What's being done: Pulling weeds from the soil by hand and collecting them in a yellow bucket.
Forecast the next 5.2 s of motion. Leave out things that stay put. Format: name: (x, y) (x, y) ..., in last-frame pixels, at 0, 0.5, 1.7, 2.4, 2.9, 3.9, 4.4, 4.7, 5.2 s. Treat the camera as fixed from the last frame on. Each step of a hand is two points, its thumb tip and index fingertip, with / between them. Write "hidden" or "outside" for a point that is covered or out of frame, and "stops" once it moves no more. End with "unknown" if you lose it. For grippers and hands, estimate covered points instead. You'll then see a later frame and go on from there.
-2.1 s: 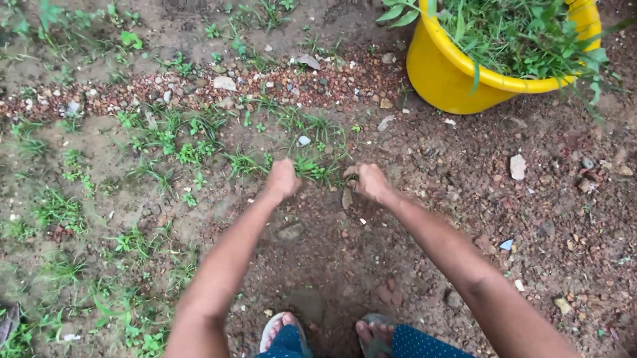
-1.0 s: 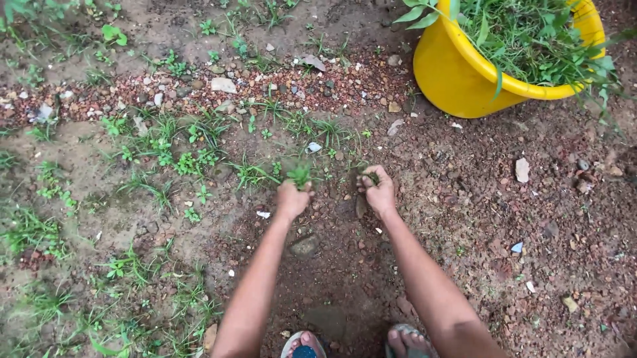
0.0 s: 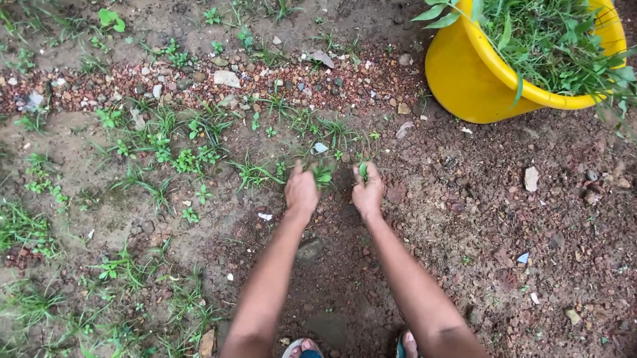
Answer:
large bunch of grassy weeds: (320, 176) (259, 165) (233, 164) (274, 176) (215, 166) (252, 173) (243, 177) (254, 180) (162, 194)
small bunch of leafy weeds: (363, 171) (323, 175) (303, 159) (302, 160) (314, 151) (276, 180) (285, 162) (286, 169) (285, 194)
left hand: (313, 195)/(315, 178) (280, 169)/(278, 174) (250, 166)/(247, 166) (273, 197)/(269, 173) (231, 161)/(226, 155) (249, 188)/(248, 172) (246, 194)/(246, 179) (246, 190)/(249, 179) (177, 195)/(175, 191)
right hand: (356, 172)/(354, 172) (318, 183)/(316, 171) (304, 164)/(298, 157) (310, 168)/(302, 160) (306, 148)/(307, 147) (271, 186)/(266, 172) (269, 164)/(272, 159) (270, 174)/(274, 169) (287, 201)/(275, 190)

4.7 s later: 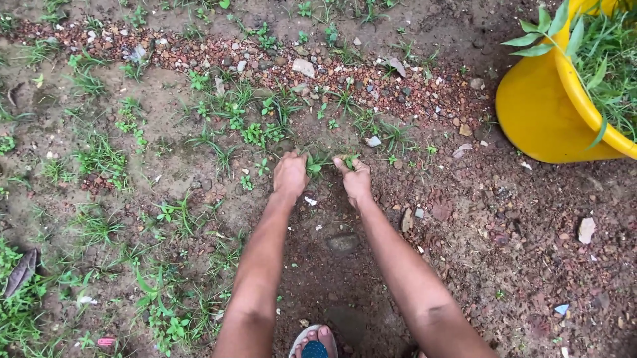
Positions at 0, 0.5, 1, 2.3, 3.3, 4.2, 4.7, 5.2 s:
large bunch of grassy weeds: (312, 166) (232, 159) (259, 165) (307, 158) (322, 121) (326, 112) (362, 135) (356, 118)
small bunch of leafy weeds: (348, 162) (339, 186) (341, 181) (336, 191) (340, 184) (334, 184) (334, 183) (386, 172)
left hand: (302, 174)/(307, 164) (245, 162)/(242, 159) (254, 186)/(255, 175) (293, 165)/(297, 147) (320, 141)/(319, 128) (322, 130)/(322, 122) (348, 143)/(358, 136) (360, 129)/(359, 126)
right hand: (332, 163)/(337, 159) (340, 192)/(331, 179) (337, 188)/(333, 182) (338, 200)/(332, 188) (338, 189)/(335, 177) (337, 189)/(333, 175) (336, 186)/(336, 180) (371, 178)/(372, 166)

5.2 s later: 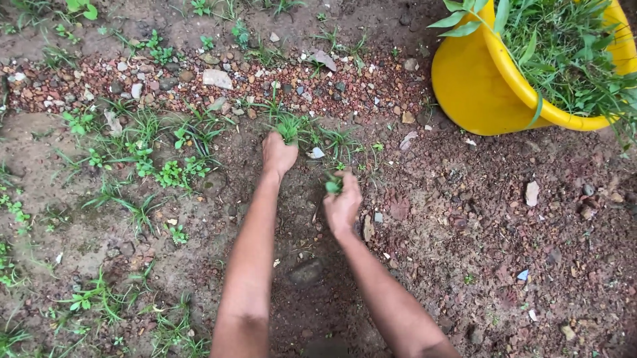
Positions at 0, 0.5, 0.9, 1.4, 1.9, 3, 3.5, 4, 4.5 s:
large bunch of grassy weeds: (289, 129) (314, 138) (313, 147) (329, 157) (325, 142) (331, 148) (360, 165) (357, 145) (328, 121)
small bunch of leafy weeds: (333, 185) (339, 169) (342, 170) (343, 173) (346, 173) (388, 169) (398, 162) (372, 171) (400, 165)
left hand: (296, 142)/(294, 137) (305, 155)/(309, 143) (312, 163)/(317, 153) (312, 163)/(321, 153) (324, 158)/(325, 147) (316, 154)/(318, 151) (343, 168)/(356, 161) (344, 159)/(349, 145) (333, 140)/(330, 132)
right hand: (319, 194)/(316, 181) (342, 179)/(340, 166) (344, 182)/(342, 169) (345, 182)/(344, 169) (344, 181)/(351, 164) (379, 175)/(379, 163) (389, 161)/(389, 157) (368, 175)/(364, 169) (387, 166)/(385, 160)

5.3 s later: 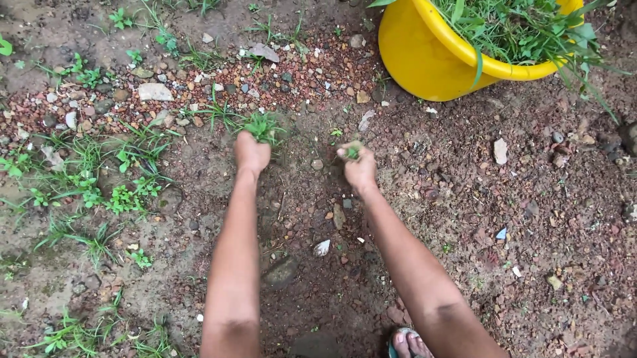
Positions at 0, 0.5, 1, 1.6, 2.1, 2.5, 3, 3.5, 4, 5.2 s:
yellow bucket: (478, 44) (478, 44) (478, 44) (478, 44) (478, 44) (478, 44) (478, 44) outside outside outside
large bunch of grassy weeds: (261, 127) (281, 150) (314, 163) (343, 186) outside hidden hidden hidden hidden hidden
small bunch of leafy weeds: (352, 152) (342, 133) (355, 164) (347, 194) hidden hidden hidden hidden hidden hidden
left hand: (268, 148)/(269, 140) (285, 172)/(283, 156) (300, 182)/(304, 164) (345, 207)/(333, 182) outside (319, 95)/(335, 69) (207, 105)/(202, 83) (166, 103)/(160, 88) (126, 85)/(112, 86) (373, 149)/(371, 147)
right hand: (336, 156)/(338, 152) (341, 143)/(338, 133) (341, 166)/(339, 163) (333, 171)/(317, 175) outside outside outside (426, 5)/(430, 4) outside (413, 84)/(410, 88)

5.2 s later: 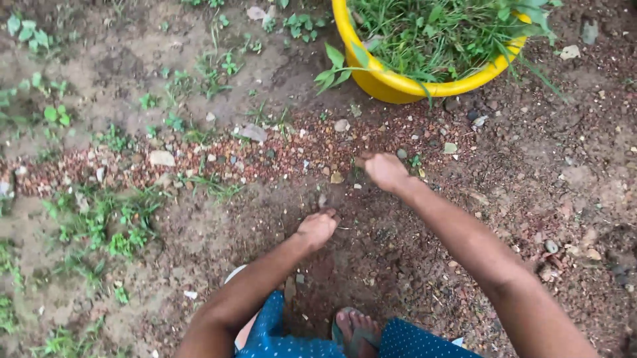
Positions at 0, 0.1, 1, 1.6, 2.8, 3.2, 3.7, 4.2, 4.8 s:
small tuft of green weeds: (415, 160) (415, 160) (415, 160) (415, 160) (397, 185) (417, 165) (381, 149) (334, 128) (279, 162)
dry grey leaf: (253, 132) (253, 132) (253, 132) (253, 132) (253, 132) (253, 132) (253, 132) (250, 136) (230, 154)
left hand: (334, 226)/(336, 222) (333, 220)/(336, 214) (329, 139)/(327, 138) (402, 174)/(400, 170) (384, 180)/(384, 179) (366, 166)/(363, 164) (293, 134)/(297, 133) (256, 115)/(253, 116) (239, 129)/(239, 127)
right hand: (372, 177)/(372, 178) (364, 180)/(371, 180) (370, 138)/(371, 134) (422, 180)/(424, 167) (394, 194)/(392, 191) (406, 165)/(406, 163) (365, 144)/(359, 150) (321, 138)/(321, 138) (267, 119)/(270, 123)

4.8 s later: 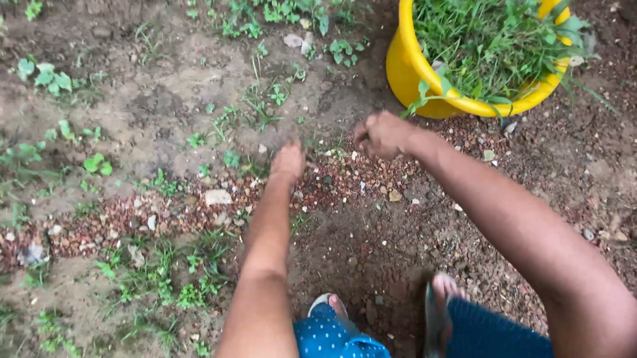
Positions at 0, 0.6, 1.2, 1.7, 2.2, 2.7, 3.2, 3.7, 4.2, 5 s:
small tuft of green weeds: (361, 189) (309, 219) (297, 224) (302, 204) (294, 221) (302, 204) (293, 182) (280, 168) (274, 160) (292, 149)
dry grey leaf: (290, 183) (267, 200) (277, 216) (241, 218) (289, 222) (253, 219) (236, 197) (278, 176) (226, 180) (278, 174)
left hand: (309, 158)/(302, 155) (269, 212)/(269, 201) (273, 232)/(274, 216) (234, 216)/(236, 215) (281, 240)/(289, 224) (243, 235)/(243, 219) (240, 198)/(236, 196) (263, 188)/(264, 176) (228, 182)/(217, 174) (264, 186)/(266, 173)
right hand: (359, 149)/(358, 152) (309, 229)/(302, 223) (296, 230)/(293, 229) (296, 207)/(293, 206) (296, 228)/(289, 227) (293, 205)/(292, 204) (281, 190)/(280, 185) (280, 175)/(272, 169) (267, 165)/(265, 166) (282, 150)/(281, 149)

